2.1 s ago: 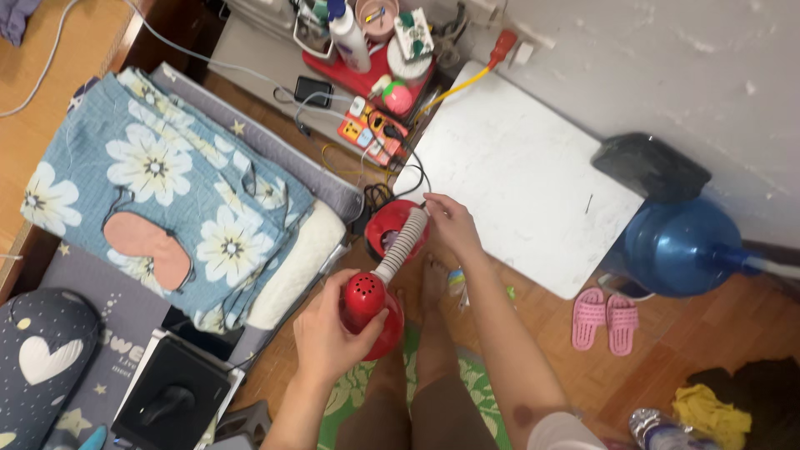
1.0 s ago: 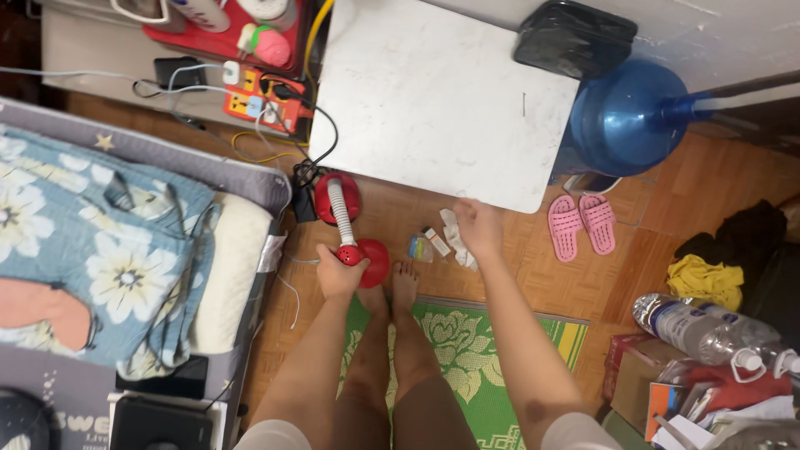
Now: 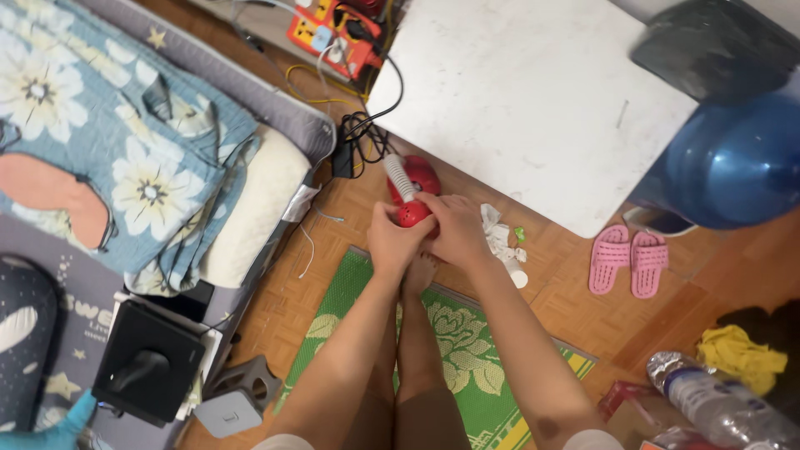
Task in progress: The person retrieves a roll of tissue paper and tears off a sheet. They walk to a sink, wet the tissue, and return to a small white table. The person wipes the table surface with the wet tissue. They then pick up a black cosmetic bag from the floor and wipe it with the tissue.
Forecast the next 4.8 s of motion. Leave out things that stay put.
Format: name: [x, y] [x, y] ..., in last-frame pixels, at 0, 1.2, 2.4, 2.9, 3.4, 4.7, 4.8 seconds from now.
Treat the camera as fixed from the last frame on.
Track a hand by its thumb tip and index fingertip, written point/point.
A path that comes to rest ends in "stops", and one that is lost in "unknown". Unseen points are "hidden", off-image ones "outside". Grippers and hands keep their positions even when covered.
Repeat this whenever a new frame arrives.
black cosmetic bag: [712, 50] [712, 50] [712, 50] [712, 50] hidden [610, 203] [601, 212]
left hand: [433, 219]/[399, 218] [322, 167]/[325, 160] [363, 212]/[361, 194] [390, 190]/[384, 172] [501, 178]/[508, 151] [569, 215]/[551, 202] [562, 218]/[546, 206]
right hand: [417, 243]/[416, 197] [420, 238]/[408, 199] [433, 232]/[421, 207] [533, 159]/[544, 137] unknown

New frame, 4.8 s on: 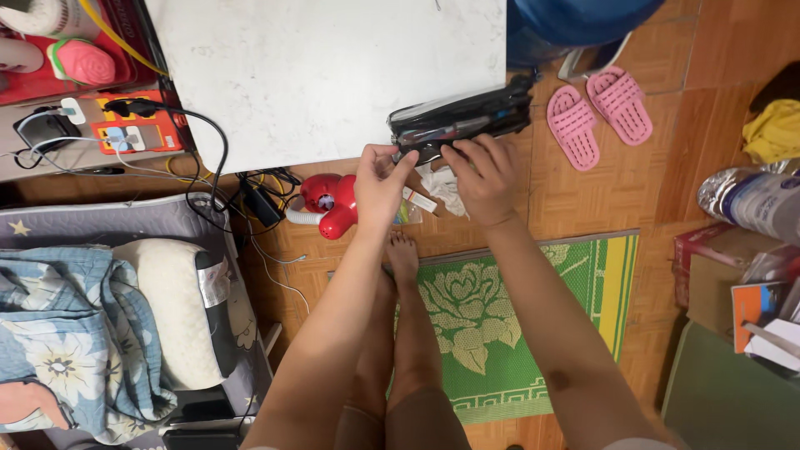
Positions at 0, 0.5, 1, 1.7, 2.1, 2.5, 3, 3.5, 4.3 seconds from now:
black cosmetic bag: [460, 117] [457, 138] [399, 148] [375, 127] [376, 128] [369, 122] [361, 93] [357, 84] [363, 66]
thin dark hairpin: [438, 5] [438, 5] [438, 5] [438, 5] [438, 5] [438, 5] [438, 5] [465, 52] [508, 126]
left hand: [414, 155]/[395, 153] [406, 162]/[394, 148] [352, 190]/[343, 177] [331, 177]/[322, 165] [329, 178]/[320, 165] [322, 173]/[314, 161] [315, 149]/[306, 138] [314, 134]/[304, 126] [343, 107]/[346, 95]
right hand: [455, 158]/[446, 148] [465, 155]/[461, 141] [478, 31]/[475, 16] [525, 109]/[526, 106] [474, 28]/[469, 22] [537, 110]/[534, 97] [463, 26]/[464, 13] outside [506, 137]/[513, 135]

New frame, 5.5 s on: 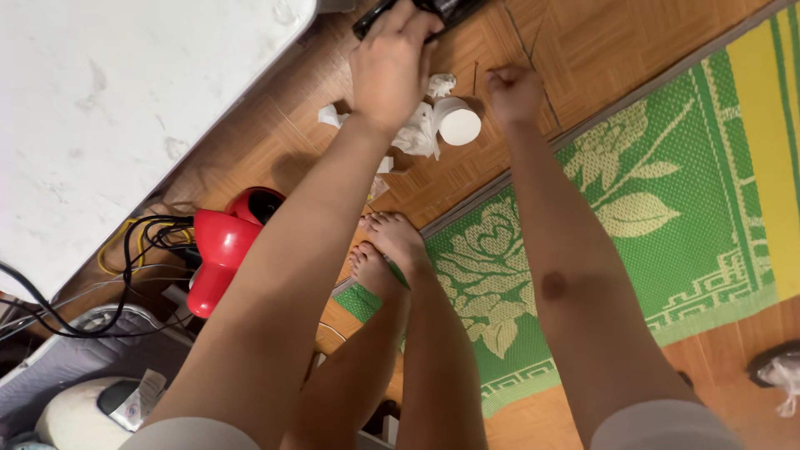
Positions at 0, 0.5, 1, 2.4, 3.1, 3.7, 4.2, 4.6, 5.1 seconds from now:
black cosmetic bag: [431, 11] [440, 17] outside stops
white tissue roll: [456, 121] [454, 124] [447, 150] [367, 356] [271, 104] [409, 142] [438, 147] [462, 134] [457, 164]
folded white tissue sheet: hidden hidden hidden hidden [367, 372] [405, 267] [545, 54] [524, 84] [541, 181]
left hand: [431, 43]/[433, 30] [421, 64]/[428, 38] [443, 193]/[422, 87] outside/[340, 199] [239, 149]/outside [358, 90]/[415, 99] [442, 169]/[417, 128] [443, 149]/[471, 101] [438, 139]/[433, 103]
right hand: [490, 76]/[491, 79] [452, 144]/[455, 103] [488, 148]/[479, 117] unknown

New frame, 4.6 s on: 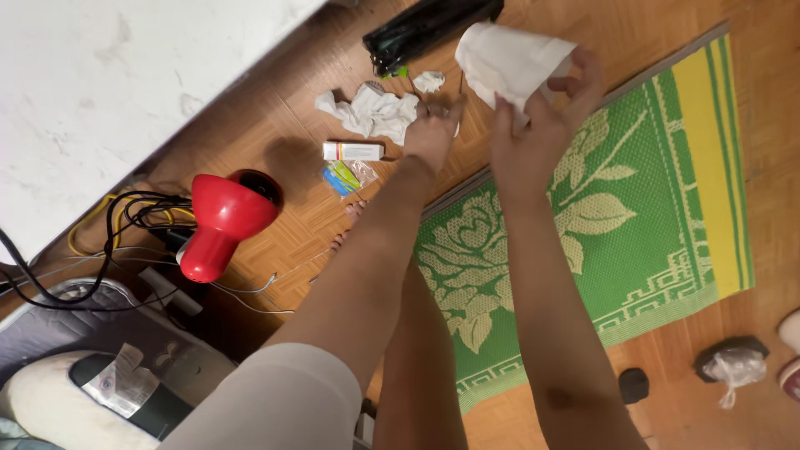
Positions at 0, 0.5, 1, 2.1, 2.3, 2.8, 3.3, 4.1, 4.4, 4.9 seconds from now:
folded white tissue sheet: [510, 65] [524, 137] hidden outside outside outside outside outside outside outside
left hand: [433, 138]/[460, 95] [435, 111]/[432, 82] unknown
right hand: [503, 100]/[507, 84] [530, 158]/[545, 137] unknown

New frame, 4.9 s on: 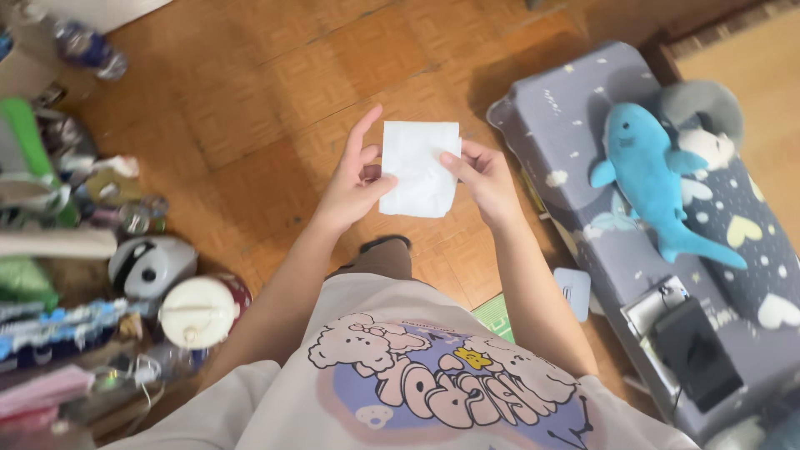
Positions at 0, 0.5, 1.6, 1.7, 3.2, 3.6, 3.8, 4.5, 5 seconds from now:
folded white tissue sheet: [420, 169] [392, 52] outside outside outside outside outside outside outside
left hand: [392, 180]/[377, 112] [365, 58]/[378, 17] outside outside outside outside outside outside outside
right hand: [442, 157]/[435, 148] [410, 32]/[410, 29] outside outside outside outside outside outside outside

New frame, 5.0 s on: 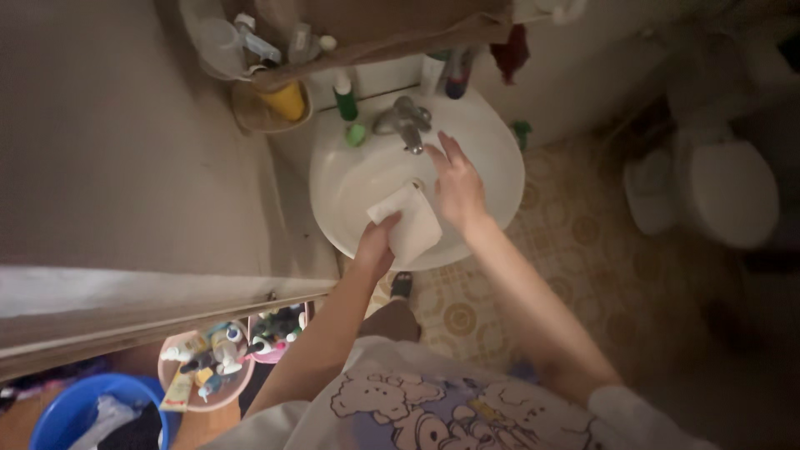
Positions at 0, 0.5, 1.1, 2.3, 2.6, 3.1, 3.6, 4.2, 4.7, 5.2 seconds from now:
folded white tissue sheet: [406, 222] [404, 190] [405, 196] [410, 196] [418, 194] [413, 198] [410, 196] [405, 183] [408, 176] [415, 192]
left hand: [398, 214]/[404, 206] [392, 183]/[398, 178] [395, 193]/[395, 191] [397, 189]/[397, 186] [405, 188]/[401, 186] [402, 196]/[398, 189] [396, 193]/[397, 187] [394, 186]/[392, 175] [399, 180]/[385, 175] [417, 193]/[401, 188]
right hand: [448, 181]/[428, 147] [422, 125]/[412, 108] [423, 163]/[412, 158] [427, 117]/[419, 107] [426, 111]/[416, 106] [422, 163]/[418, 168] [425, 161]/[414, 163] [428, 118]/[417, 104] [442, 132]/[426, 117] [421, 172]/[407, 176]

